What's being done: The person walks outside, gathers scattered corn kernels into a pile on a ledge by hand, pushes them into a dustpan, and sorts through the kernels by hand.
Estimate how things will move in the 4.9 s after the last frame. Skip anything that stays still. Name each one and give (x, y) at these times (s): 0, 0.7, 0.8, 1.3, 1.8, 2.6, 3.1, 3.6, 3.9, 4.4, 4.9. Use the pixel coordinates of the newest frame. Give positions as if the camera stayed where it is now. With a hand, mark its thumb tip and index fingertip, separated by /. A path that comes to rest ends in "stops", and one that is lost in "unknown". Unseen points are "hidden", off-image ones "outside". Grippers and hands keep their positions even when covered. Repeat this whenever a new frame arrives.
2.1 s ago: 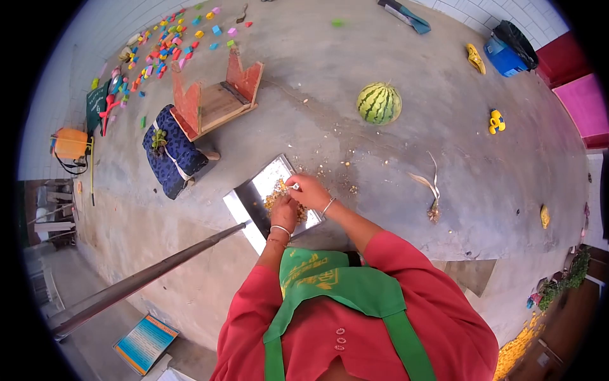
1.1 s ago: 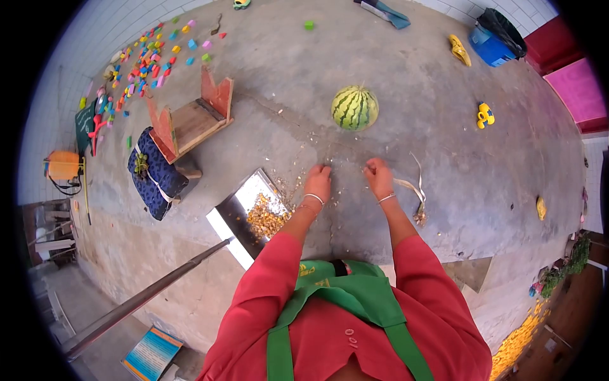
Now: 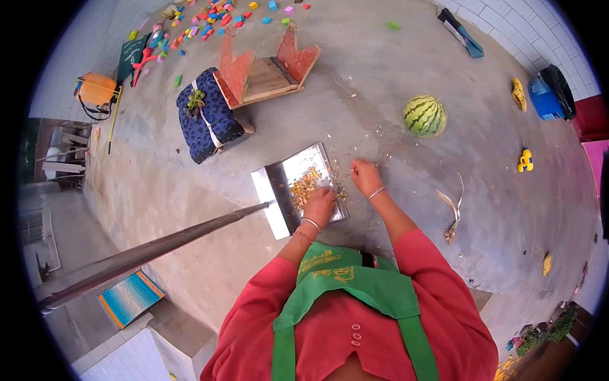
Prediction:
long-handled metal dustpan: (299, 190) (299, 190) (299, 190) (299, 190) (299, 190) (298, 189) (326, 182) (374, 224) (384, 274) (402, 285) (410, 266)
pile of yellow corn kernels: (305, 188) (308, 191) (306, 187) (313, 191) (313, 193) (311, 194) (339, 187) (388, 244) (394, 298) (409, 301) (420, 278)
left hand: (329, 200)/(331, 194) (301, 208)/(296, 195) (303, 207)/(298, 194) (306, 214)/(304, 206) (268, 216)/(259, 213) (269, 196)/(271, 200) (285, 193)/(289, 203) (338, 214)/(336, 221) (361, 266)/(352, 272) (385, 290)/(377, 297) (391, 274)/(385, 281)
right hand: (357, 171)/(355, 168) (322, 201)/(318, 190) (319, 203)/(314, 193) (333, 198)/(327, 184) (341, 182)/(337, 173) (327, 181)/(320, 170) (348, 191)/(343, 177) (371, 265)/(375, 255) (377, 310)/(380, 304) (417, 335)/(419, 331) (453, 294)/(455, 290)

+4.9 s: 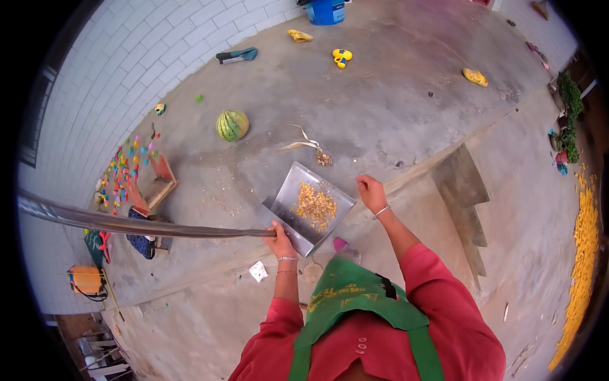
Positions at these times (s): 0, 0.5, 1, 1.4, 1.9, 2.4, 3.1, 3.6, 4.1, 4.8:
long-handled metal dustpan: (306, 208) (299, 190) (311, 162) (363, 156) (434, 207) (505, 290) (532, 328) (542, 341) (547, 346) (568, 330)
pile of yellow corn kernels: (315, 206) (308, 192) (320, 164) (370, 157) (434, 219) (503, 293) (528, 329) (534, 342) (544, 348) (563, 332)
left hand: (273, 222)/(277, 231) (272, 210)/(277, 218) (285, 183)/(290, 193) (326, 163)/(329, 174) (412, 198)/(405, 210) (499, 273)/(492, 279) (535, 314)/(531, 314) (547, 329)/(545, 328) (552, 335)/(550, 335) (570, 323)/(569, 323)
right hand: (360, 186)/(357, 182) (352, 161)/(349, 157) (349, 131)/(346, 129) (359, 159)/(356, 149) (445, 219)/(444, 210) (496, 299)/(500, 293) (530, 333)/(529, 332) (534, 340)/(534, 339) (540, 363)/(540, 364) (563, 337)/(562, 337)

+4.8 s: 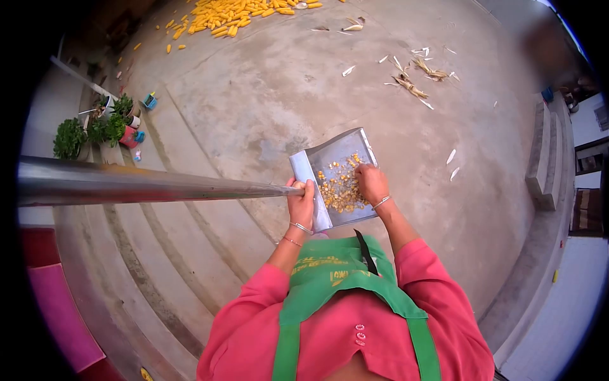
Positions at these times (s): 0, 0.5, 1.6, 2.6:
long-handled metal dustpan: (336, 179) (317, 77) (238, 4) outside
pile of yellow corn kernels: (342, 187) (320, 86) (243, 8) outside
left hand: (310, 184)/(309, 195) (291, 82)/(293, 91) (223, 10)/(225, 14) outside
right hand: (360, 174)/(361, 173) (313, 87)/(311, 88) (239, 10)/(239, 11) outside

